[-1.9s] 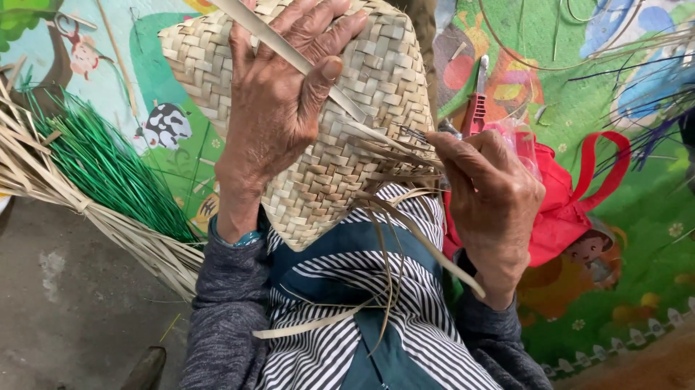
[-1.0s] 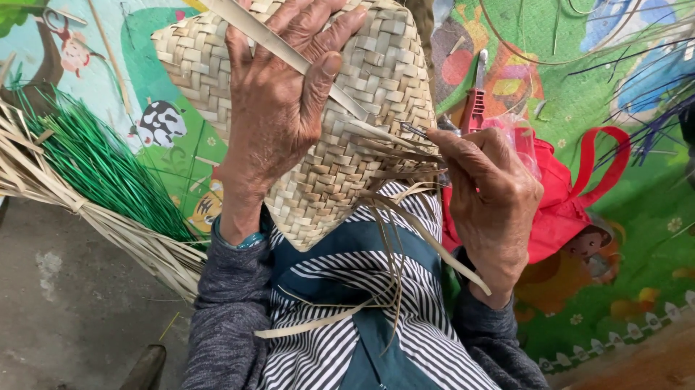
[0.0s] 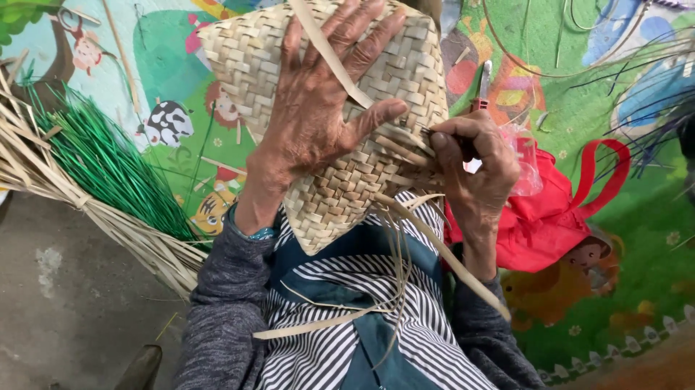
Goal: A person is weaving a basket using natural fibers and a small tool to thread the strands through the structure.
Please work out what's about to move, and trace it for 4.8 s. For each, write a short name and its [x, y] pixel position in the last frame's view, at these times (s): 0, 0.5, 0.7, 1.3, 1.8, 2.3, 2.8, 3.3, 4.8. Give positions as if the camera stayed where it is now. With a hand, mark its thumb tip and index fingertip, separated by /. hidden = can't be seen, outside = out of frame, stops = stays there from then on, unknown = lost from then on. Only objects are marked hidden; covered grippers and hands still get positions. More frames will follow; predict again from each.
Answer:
woven straw basket: [326, 117] [325, 104] [321, 105] [331, 106] [334, 105] [340, 102] [329, 104] [342, 113] [345, 111]
small metal weaving tool: [432, 131] [416, 120] [429, 118] [429, 114] [445, 122] [470, 111] [465, 107] [452, 115] [510, 111]
flat pale fiber strip: [331, 60] [297, 128] [363, 93] [410, 117] [417, 121] [411, 117] [423, 133] [419, 129] [446, 122]
left hand: [411, 110]/[403, 23] [366, 120]/[411, 92] [379, 117]/[374, 66] [399, 83]/[383, 84] [417, 85]/[402, 81] [407, 70]/[397, 64] [430, 104]/[445, 52] [413, 98]/[449, 68] [392, 124]/[418, 76]
right hand: [431, 135]/[438, 132] [424, 129]/[431, 134] [429, 136]/[435, 121] [425, 127]/[443, 121] [421, 120]/[463, 131] [429, 125]/[469, 133] [424, 126]/[451, 125] [435, 129]/[445, 126] [505, 122]/[511, 126]

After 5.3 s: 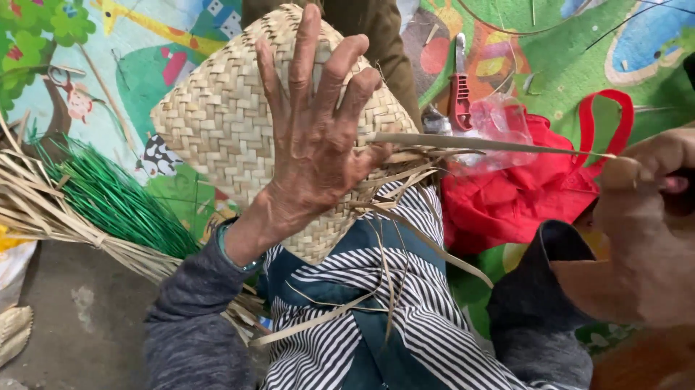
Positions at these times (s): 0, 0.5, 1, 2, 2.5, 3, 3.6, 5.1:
woven straw basket: [291, 128] [284, 133] [283, 137] [314, 136] [305, 126] [312, 124] stops
small metal weaving tool: [452, 116] [410, 149] [413, 150] [413, 167] [420, 141] [416, 143] [418, 146] [427, 151]
flat pale fiber strip: [489, 145] [414, 167] [405, 169] [330, 256] [339, 227] [357, 155] [360, 149] [376, 144]
left hand: [414, 131]/[381, 72] [355, 125]/[390, 64] [355, 119]/[382, 65] [349, 118]/[365, 81] [377, 163]/[387, 151] [330, 166]/[342, 161] [363, 136]/[341, 148] [389, 148]/[369, 133]
right hand: [596, 209]/[626, 204] [430, 162]/[423, 142] [433, 158]/[431, 148] [428, 180]/[425, 162] [421, 163]/[427, 146] [413, 156]/[424, 146] [402, 151]/[430, 150] [412, 163]/[437, 152]

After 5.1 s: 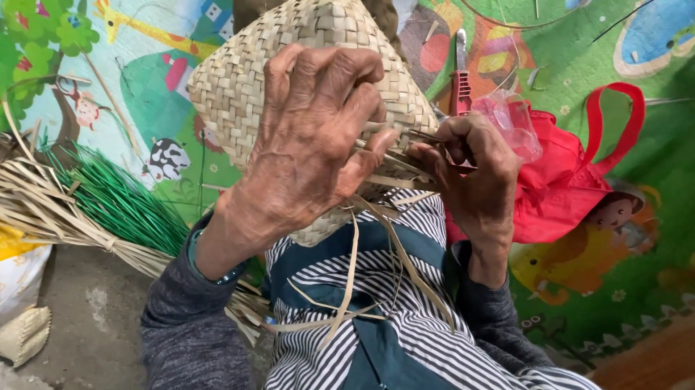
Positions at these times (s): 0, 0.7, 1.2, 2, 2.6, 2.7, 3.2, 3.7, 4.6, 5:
woven straw basket: [315, 112] [312, 108] [311, 110] [318, 113] [305, 125] [307, 125] [357, 121] [359, 112] [370, 107] [370, 105]
small metal weaving tool: [429, 138] [405, 143] [408, 119] [612, 124] [632, 109] [635, 108] hidden hidden [459, 100] [455, 98]
flat pale fiber strip: [378, 127] hidden hidden [476, 134] [477, 131] [463, 129] [333, 162] [320, 112] [358, 138] [364, 138]
left hand: [391, 132]/[371, 115] [391, 152]/[384, 106] [376, 137]/[377, 105] [372, 130]/[373, 101] [436, 131]/[409, 41] [437, 128]/[410, 46] [376, 106]/[385, 55] [383, 86]/[406, 34] [395, 97]/[413, 32] [394, 97]/[414, 34]
right hand: [414, 151]/[439, 138] [413, 146]/[419, 130] [410, 135]/[419, 126] [565, 149]/[564, 137] [575, 156]/[565, 141] [556, 149]/[547, 130] [378, 157]/[392, 146] outside/[623, 73] [539, 126]/[489, 102] [539, 133]/[483, 104]

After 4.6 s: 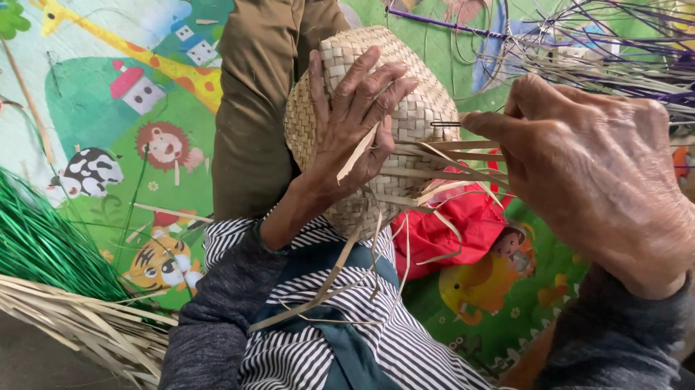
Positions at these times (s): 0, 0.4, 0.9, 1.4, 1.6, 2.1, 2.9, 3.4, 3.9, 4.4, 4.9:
small metal weaving tool: [451, 124] [446, 123] [441, 127] [433, 132] [434, 133] [434, 128] [435, 132] stops
flat pale fiber strip: [358, 152] [362, 152] [390, 176] [367, 171] [379, 172] [384, 165] [369, 175] [379, 183] [383, 185] [383, 185] [400, 174]
left hand: [390, 122]/[413, 76] [388, 123]/[413, 78] [391, 122]/[411, 83] [391, 133]/[406, 85] [392, 132]/[412, 91] [398, 138]/[411, 95] [398, 131]/[407, 99] stops
right hand: [504, 142]/[471, 126] [502, 148]/[466, 128] [482, 119]/[460, 122] [463, 139]/[444, 125] [473, 139]/[447, 129] [446, 138]/[443, 121] [552, 168]/[546, 123] [459, 154]/[447, 131] [458, 148]/[445, 130] [453, 145]/[443, 131] [440, 145]/[434, 131]

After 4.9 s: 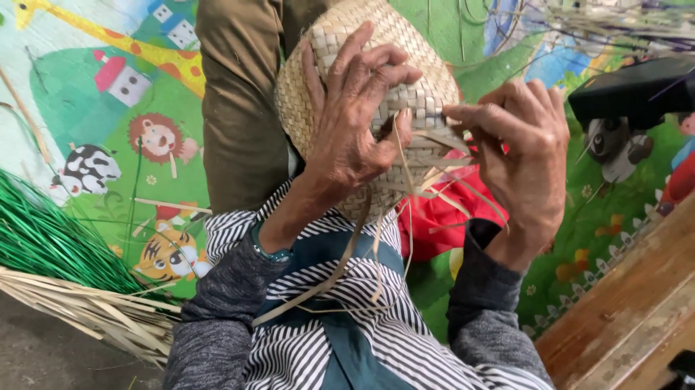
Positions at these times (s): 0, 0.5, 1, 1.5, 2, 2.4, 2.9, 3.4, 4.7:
woven straw basket: [369, 106] [376, 110] [379, 110] [377, 111] [382, 112] [381, 113] [383, 116] [385, 116] [389, 116]
small metal weaving tool: [441, 115] [437, 121] [443, 121] [442, 121] [463, 119] [460, 121] [463, 119] [471, 118] [454, 134]
flat pale fiber strip: [404, 163] [409, 178] [424, 146] [398, 127] [402, 131] [402, 133] [363, 146] [369, 138] [378, 126]
left hand: [403, 120]/[417, 81] [391, 138]/[408, 119] [402, 146]/[395, 149] [381, 130]/[368, 138] [383, 134]/[371, 138] [392, 130]/[377, 143] [402, 131]/[380, 143] [413, 127]/[390, 137] [414, 111]/[400, 115]
right hand: [450, 128]/[444, 113] [448, 130]/[446, 114] [448, 123]/[460, 117] [441, 118]/[467, 122] [434, 129]/[477, 125] [433, 129]/[473, 126] [436, 128]/[471, 125] [444, 125]/[464, 121] [475, 131]/[479, 131]

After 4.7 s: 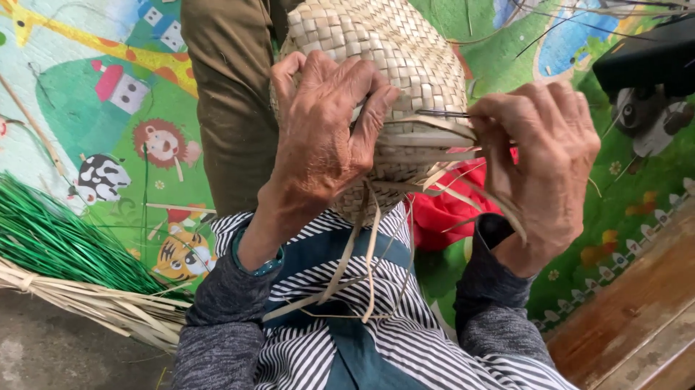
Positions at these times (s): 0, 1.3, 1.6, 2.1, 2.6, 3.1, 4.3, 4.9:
woven straw basket: [369, 100] [368, 103] [369, 102] [375, 104] [383, 104] stops
small metal weaving tool: [450, 114] [456, 102] [449, 101] [447, 103] [471, 105] [478, 95] [486, 98] [469, 107]
flat pale fiber strip: [358, 112] [372, 121] [373, 120] [378, 114] [383, 115] [390, 116] [384, 120] hidden
left hand: [395, 92]/[382, 97] [402, 106]/[382, 119] [403, 98]/[387, 111] [410, 101]/[398, 102] [424, 116]/[398, 121] [423, 98]/[402, 113] [424, 104]/[405, 118] [458, 102]/[436, 94]
right hand: [473, 108]/[477, 107] [468, 103]/[470, 97] [456, 105]/[463, 95] [453, 97]/[460, 94] [475, 111]/[495, 106] [461, 110]/[480, 85] [462, 108]/[474, 89] [465, 106]/[467, 98]

